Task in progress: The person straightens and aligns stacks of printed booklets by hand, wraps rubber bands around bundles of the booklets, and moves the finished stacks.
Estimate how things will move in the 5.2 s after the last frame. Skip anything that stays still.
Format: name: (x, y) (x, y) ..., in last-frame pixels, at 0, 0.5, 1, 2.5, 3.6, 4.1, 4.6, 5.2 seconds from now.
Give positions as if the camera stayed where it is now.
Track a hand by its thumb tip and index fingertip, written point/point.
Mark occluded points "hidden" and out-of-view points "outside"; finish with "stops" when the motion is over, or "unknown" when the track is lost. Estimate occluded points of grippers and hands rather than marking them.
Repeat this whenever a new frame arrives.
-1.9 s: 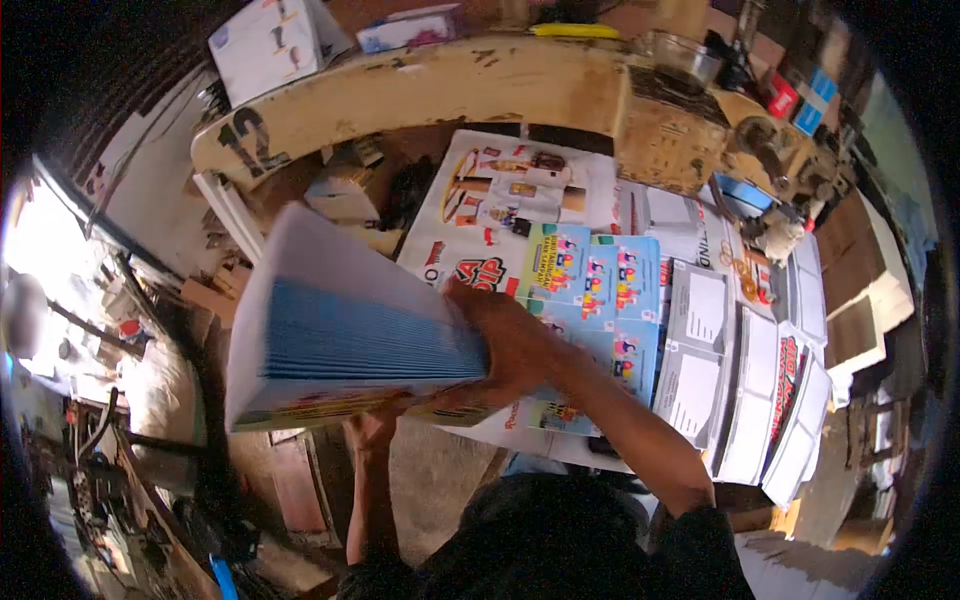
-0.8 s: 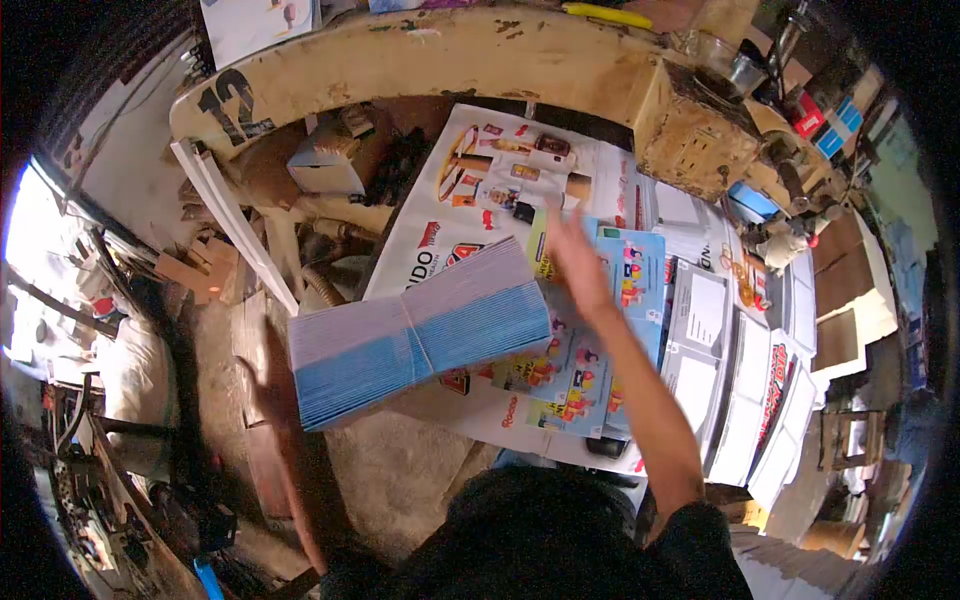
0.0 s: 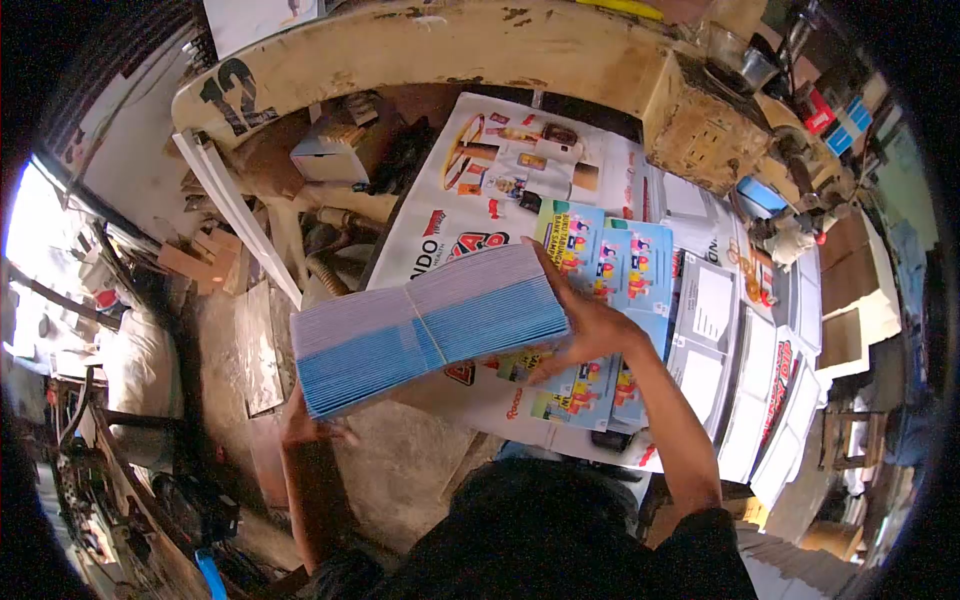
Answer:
rubber-banded bundle of blue and white booklets: (429, 325) (419, 321) (444, 320) (452, 302) (408, 274) (386, 306) stops
left hand: (313, 378)/(321, 347) (329, 359)/(297, 329) (430, 366)/(316, 235) (405, 367)/(375, 304) (404, 440)/(288, 187) (419, 398)/(353, 299) (592, 436)/(583, 438) (607, 418)/(600, 402)
right hand: (540, 379)/(537, 243) (541, 328)/(531, 235) (540, 333)/(535, 244) (536, 326)/(527, 239) (479, 403)/(479, 276) (523, 398)/(530, 288) (718, 532)/(718, 527) (659, 487)/(683, 497)

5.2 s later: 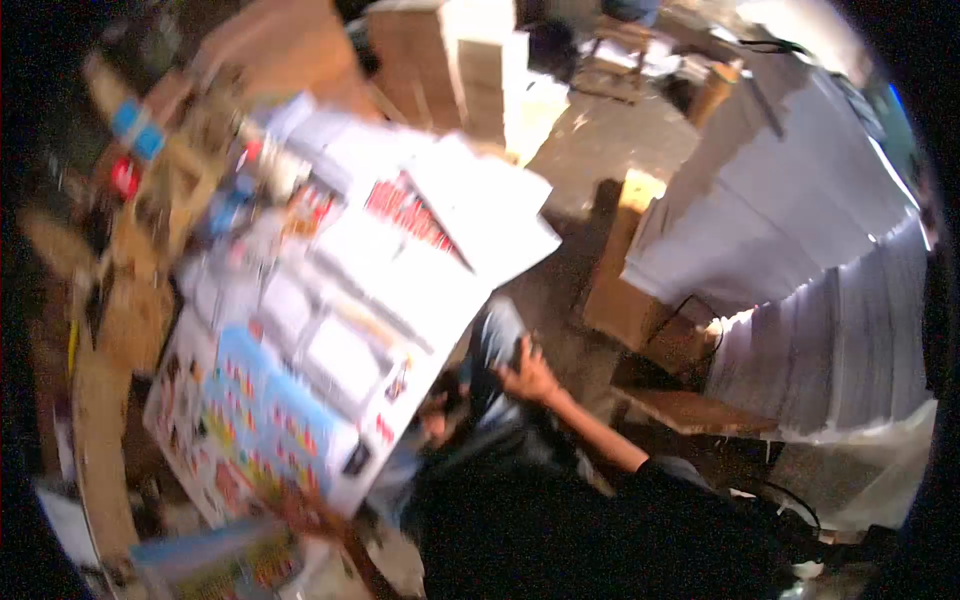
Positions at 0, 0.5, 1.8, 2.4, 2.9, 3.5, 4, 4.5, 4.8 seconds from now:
left hand: (297, 486)/(293, 481) (411, 402)/(395, 395) (626, 358)/(608, 359) (582, 365)/(568, 362) (577, 366)/(567, 361) (565, 392)/(556, 383) (472, 413)/(465, 405) outside outside
right hand: (494, 369)/(530, 332) (484, 365)/(510, 336) (815, 586)/(833, 564) unknown

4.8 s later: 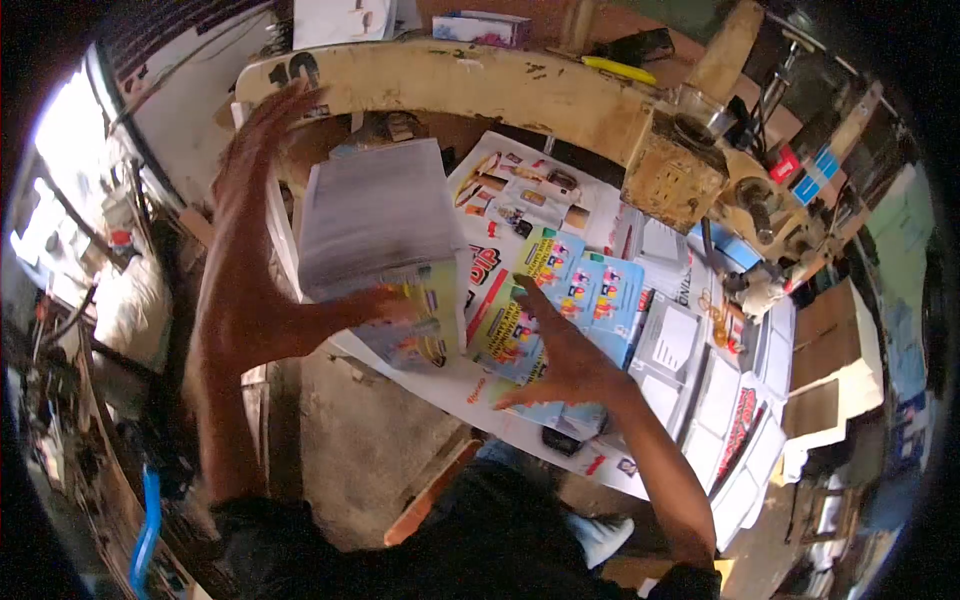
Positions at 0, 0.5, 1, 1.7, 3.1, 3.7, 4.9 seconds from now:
rubber-banded bundle of blue and white booklets: (382, 255) (421, 254) (367, 284) (402, 311) (397, 310) (402, 311) (748, 575)
left hand: (376, 308)/(338, 153) (359, 285)/(394, 181) (288, 306)/(255, 223) (344, 370)/(314, 334) (349, 346)/(330, 317) (333, 343)/(317, 316) (739, 491)/(755, 449)
right hand: (502, 406)/(521, 281) (439, 368)/(447, 297) (462, 311)/(469, 238) (472, 337)/(501, 260) (476, 334)/(492, 250) (483, 323)/(501, 256) outside

